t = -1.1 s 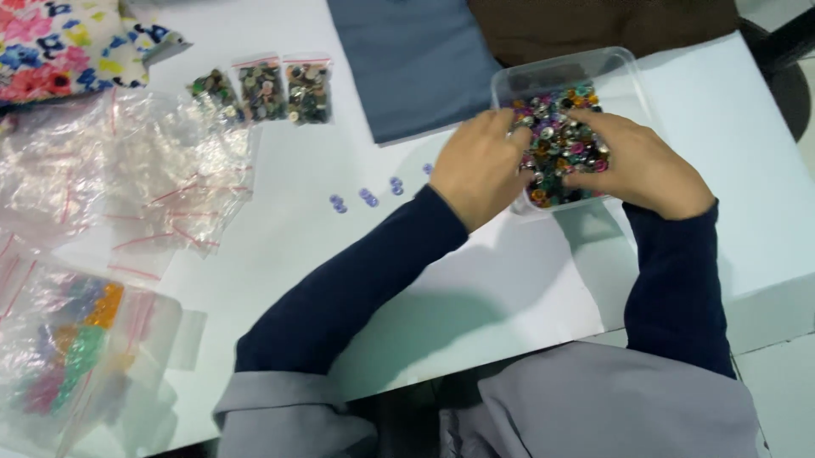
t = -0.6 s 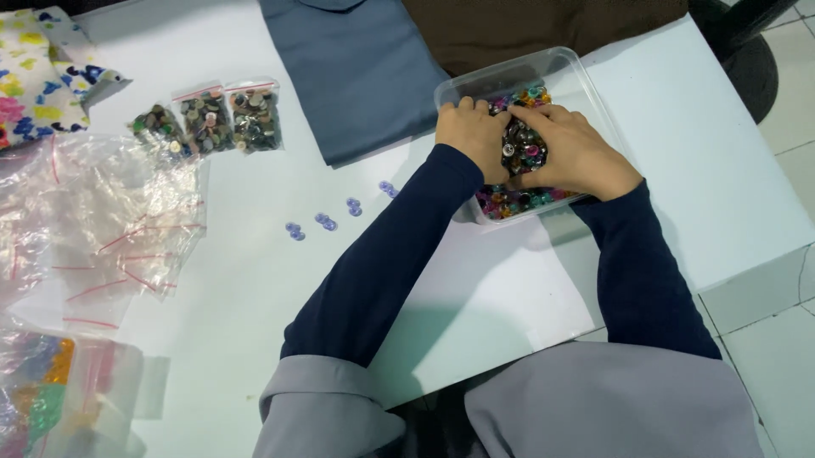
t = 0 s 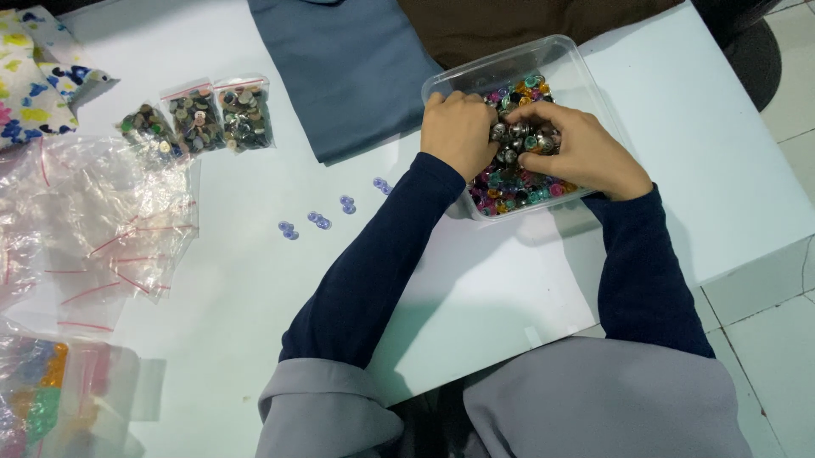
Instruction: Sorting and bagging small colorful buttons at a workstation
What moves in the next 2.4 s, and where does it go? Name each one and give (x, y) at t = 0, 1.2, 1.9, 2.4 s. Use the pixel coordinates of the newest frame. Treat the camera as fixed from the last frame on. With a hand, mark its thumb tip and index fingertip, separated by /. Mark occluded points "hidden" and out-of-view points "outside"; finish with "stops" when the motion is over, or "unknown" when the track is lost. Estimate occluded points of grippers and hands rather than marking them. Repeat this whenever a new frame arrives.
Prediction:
small lavender button: hidden hidden (486, 102) (211, 249)
left hand: (491, 141)/(486, 127) (504, 137)/(499, 125) (488, 110)/(490, 97) (213, 254)/(208, 247)
right hand: (519, 161)/(507, 114) (557, 102)/(542, 84) (507, 122)/(495, 113) (281, 237)/(272, 236)

